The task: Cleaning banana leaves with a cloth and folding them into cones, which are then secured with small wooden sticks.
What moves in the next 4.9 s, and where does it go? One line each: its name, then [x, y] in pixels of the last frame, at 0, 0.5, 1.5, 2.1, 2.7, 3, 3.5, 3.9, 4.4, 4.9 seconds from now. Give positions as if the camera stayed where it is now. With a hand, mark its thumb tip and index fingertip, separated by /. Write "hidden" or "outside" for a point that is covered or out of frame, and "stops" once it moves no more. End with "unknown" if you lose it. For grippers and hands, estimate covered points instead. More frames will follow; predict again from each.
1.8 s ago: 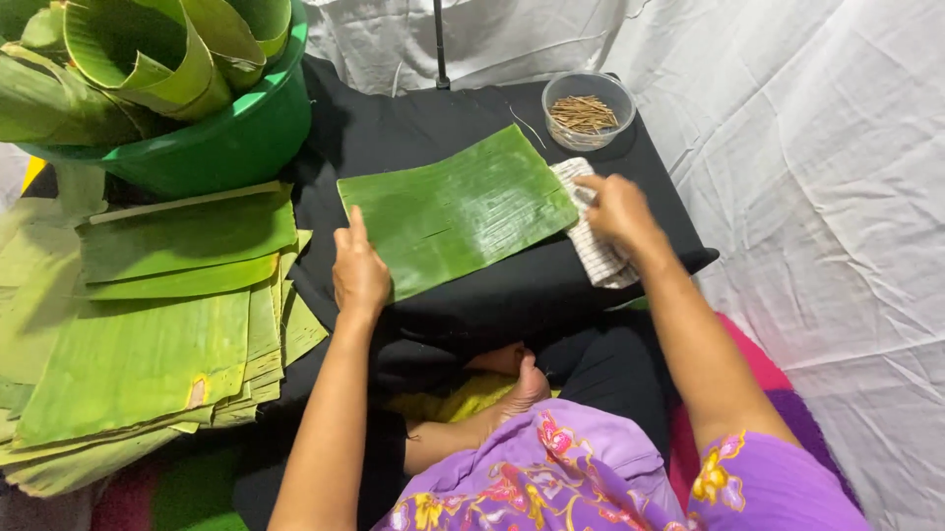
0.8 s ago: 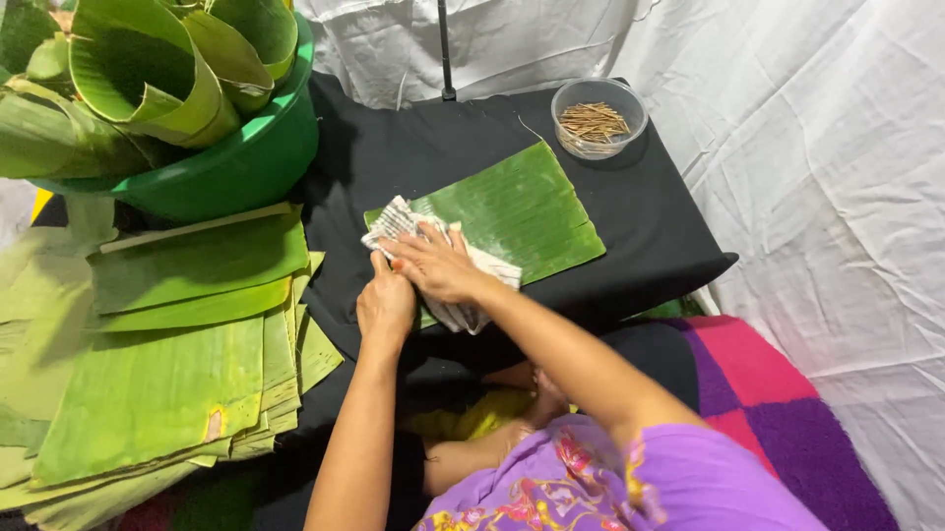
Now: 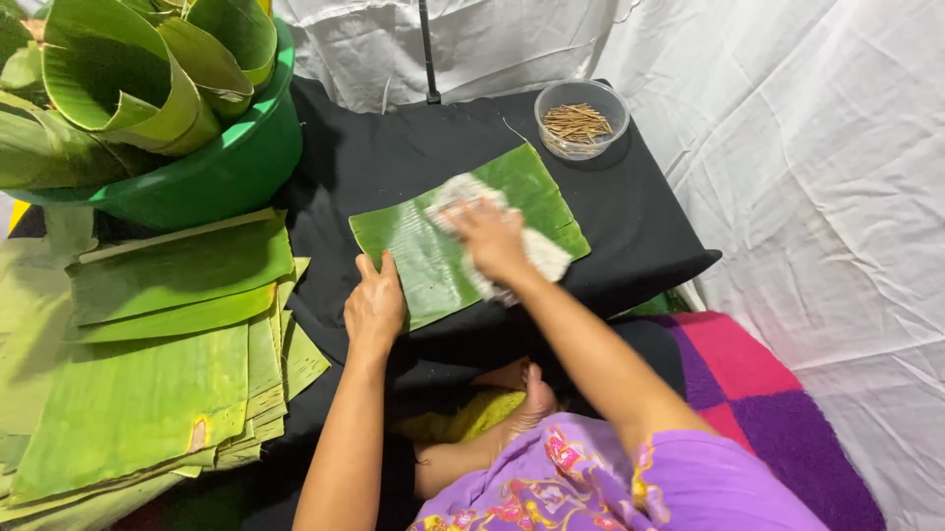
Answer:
banana leaf sheet: [461, 240] [457, 237] [470, 273] [468, 232] [446, 231] [463, 248] [475, 254] [480, 266] [476, 276] [487, 274]
white checkered cloth: [495, 236] [649, 220] stops
left hand: [384, 286]/[386, 257] [382, 258]/[373, 220] [411, 274]/[411, 258] [391, 233]/[383, 204] [434, 274]/[415, 272] [374, 318]/[325, 279] [415, 240]/[396, 203] [411, 259]/[417, 250] [415, 261]/[421, 250] [426, 245]/[433, 251]
right hand: [462, 239]/[440, 212] [480, 305]/[470, 222] [535, 227]/[537, 202] [548, 156]/[561, 130] [541, 235]/[550, 215] [575, 241]/[577, 216] [588, 199]/[568, 190] [564, 166]/[573, 134] [474, 242]/[469, 231] [525, 171]/[519, 187]

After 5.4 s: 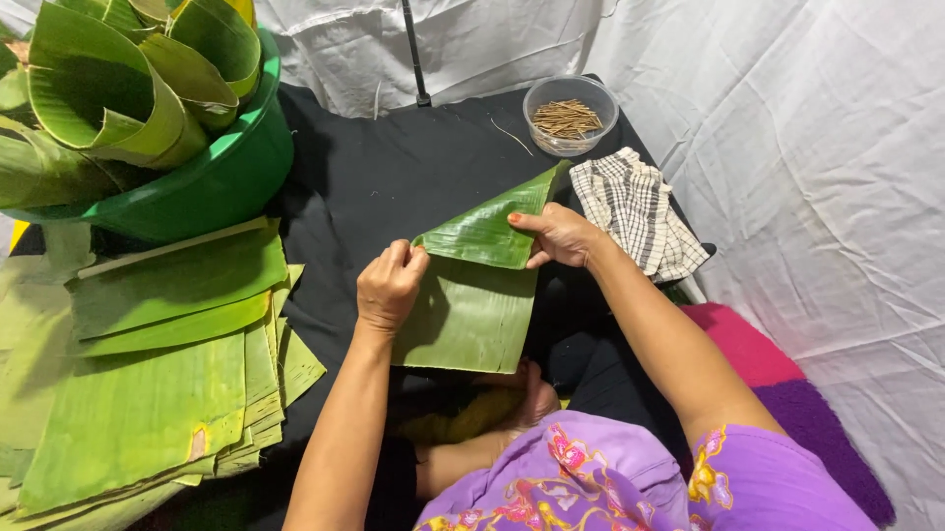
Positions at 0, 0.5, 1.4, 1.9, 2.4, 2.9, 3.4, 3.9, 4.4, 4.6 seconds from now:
banana leaf sheet: [475, 273] [461, 273] [479, 292] [472, 249] [484, 267] [484, 256] [458, 238] [459, 251] [468, 226] [469, 233]
left hand: [408, 247]/[416, 255] [391, 256]/[404, 244] [413, 257]/[412, 251] [385, 246]/[382, 234] [399, 252]/[402, 236] [411, 278]/[414, 248] [452, 320]/[455, 267] [465, 378]/[477, 323] [445, 269]/[423, 223] [473, 288]/[441, 236]
right hand: [511, 219]/[509, 223] [491, 224]/[488, 211] [509, 258]/[508, 235] [514, 244]/[508, 226] [507, 245]/[495, 227] [537, 213]/[497, 206] [439, 180]/[409, 119] [424, 177]/[416, 144] [467, 174]/[455, 162] [455, 196]/[457, 191]

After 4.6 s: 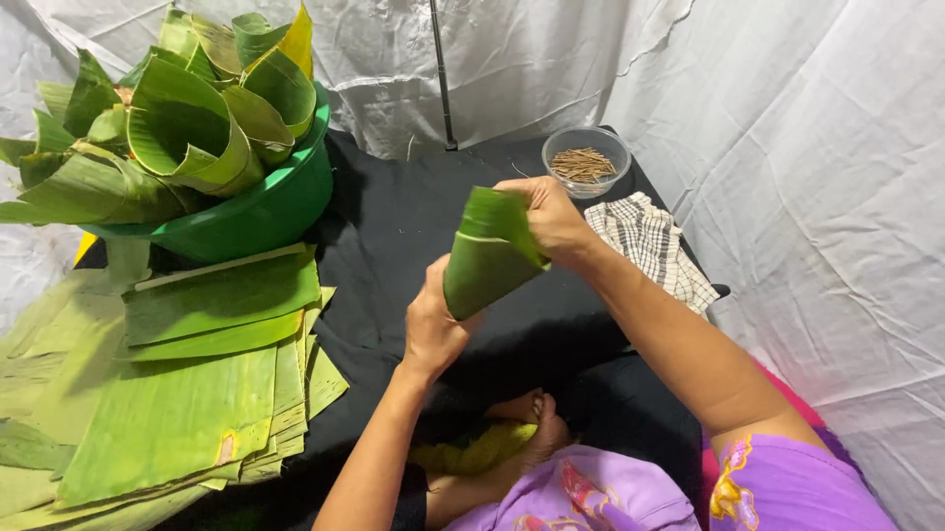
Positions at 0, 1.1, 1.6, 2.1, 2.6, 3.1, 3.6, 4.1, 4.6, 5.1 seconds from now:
banana leaf sheet: [490, 255] [458, 241] [454, 238] [464, 237] [500, 216] [507, 194] [504, 158] [534, 153] [517, 163] [509, 157]
left hand: [491, 308]/[463, 257] [436, 240]/[429, 234] [480, 280]/[460, 261] [485, 266]/[462, 237] [556, 260]/[463, 202] [527, 210]/[483, 192] [512, 169]/[480, 158] [528, 168]/[509, 154] [509, 175]/[495, 164] [498, 168]/[489, 163]
right hand: [480, 219]/[482, 215] [471, 283]/[461, 260] [481, 311]/[482, 283] [490, 286]/[490, 225] [514, 264]/[507, 247] [505, 270]/[515, 243] [536, 236]/[535, 221] [539, 233]/[546, 216] [581, 173]/[576, 167] [564, 173]/[565, 176]

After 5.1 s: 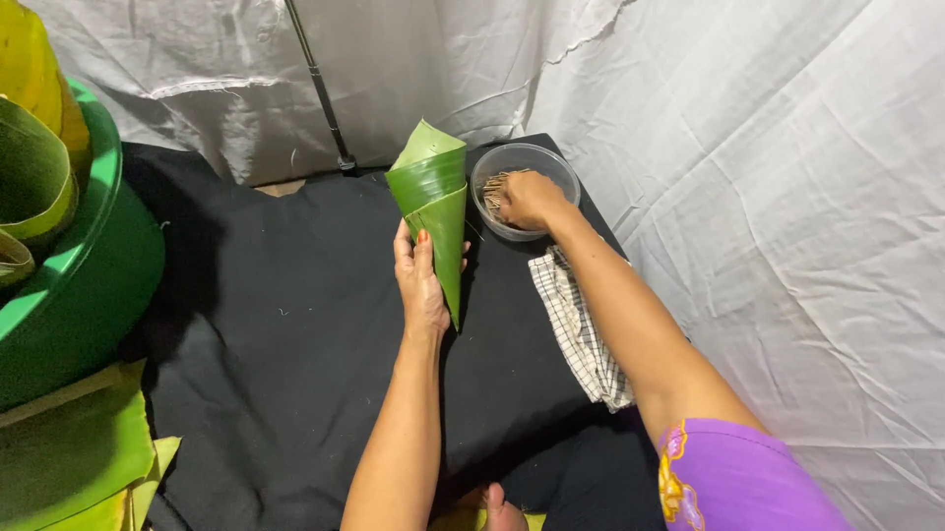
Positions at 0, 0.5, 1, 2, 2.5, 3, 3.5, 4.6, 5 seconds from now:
banana leaf sheet: [434, 209] [432, 211] [426, 207] [428, 195] [445, 193] [448, 201] [458, 212] [463, 208] [520, 223]
small wooden stick: hidden hidden [524, 195] [455, 238] [458, 252] [456, 253] [455, 259] [458, 247] [504, 265]
left hand: [420, 230]/[409, 215] [418, 229]/[406, 216] [424, 230]/[392, 216] [432, 236]/[397, 211] [448, 245]/[418, 214] [440, 240]/[424, 217] [440, 240]/[439, 214] [441, 235]/[450, 220] [493, 252]/[489, 220]
right hand: [506, 209]/[508, 211] [504, 213]/[509, 216] [525, 210]/[518, 196] [462, 247]/[466, 244] [463, 257]/[464, 252] [461, 260]/[464, 254] [457, 259]/[461, 254] [463, 244]/[475, 240] [571, 187]/[550, 184]

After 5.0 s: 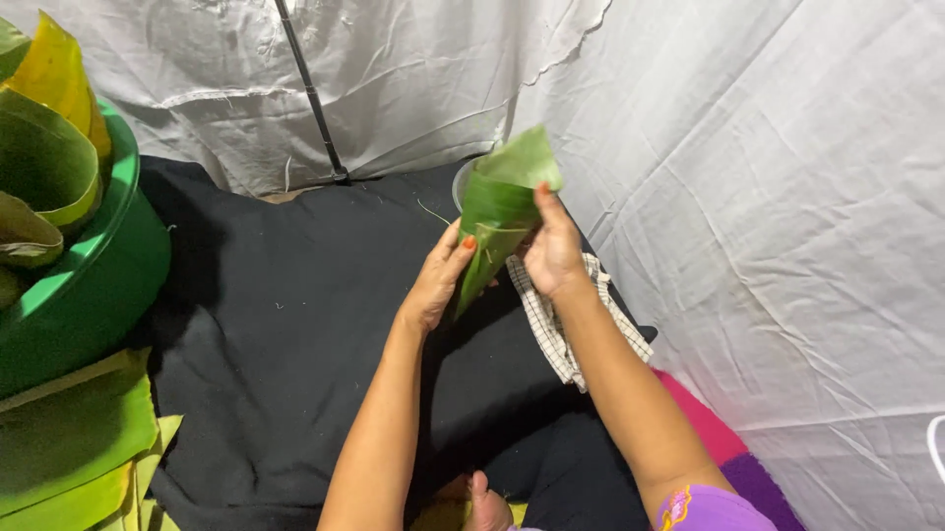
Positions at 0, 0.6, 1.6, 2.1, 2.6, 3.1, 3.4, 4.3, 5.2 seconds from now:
banana leaf sheet: [499, 214] [550, 296] [377, 369] [284, 311] [324, 316] [284, 403] [294, 408] [304, 447] [352, 376]
small wooden stick: [486, 252] hidden [345, 396] [276, 374] [352, 363] [335, 411] [343, 411] hidden hidden
left hand: [475, 239]/[473, 214] [463, 354]/[469, 305] [290, 433]/[293, 389] [294, 438]/[267, 406] [291, 443]/[161, 405] [313, 402]/[298, 391] [320, 404]/[308, 391] outside/[174, 472] [264, 477]/[246, 437]
right hand: [542, 179]/[526, 180] [605, 235]/[573, 218] [442, 331]/[406, 290] [419, 327]/[461, 268] [343, 430]/[363, 376] [356, 406]/[349, 389] [362, 401]/[355, 397] [307, 503]/[313, 411] [413, 375]/[382, 357]

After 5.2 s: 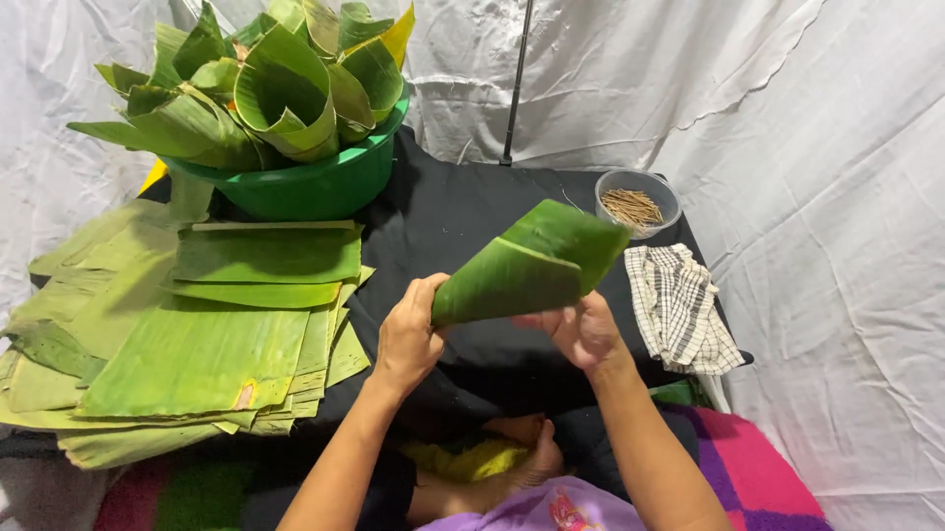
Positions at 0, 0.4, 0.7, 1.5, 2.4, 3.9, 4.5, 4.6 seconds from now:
banana leaf sheet: [524, 268] [523, 277] [520, 248] [464, 217] [474, 350] [283, 125] [184, 125] [190, 124]
left hand: [445, 320]/[452, 280] [465, 335]/[469, 287] [463, 321]/[457, 269] [472, 327]/[418, 283] [474, 348]/[425, 308] [303, 199]/[247, 145] [223, 151]/[179, 143] [230, 151]/[188, 141]
right hand: [564, 283]/[542, 268] [606, 245]/[557, 231] [551, 285]/[540, 277] [448, 308]/[472, 256] [515, 332]/[465, 291] [323, 127]/[311, 67] [330, 147]/[312, 153] [360, 140]/[345, 142]

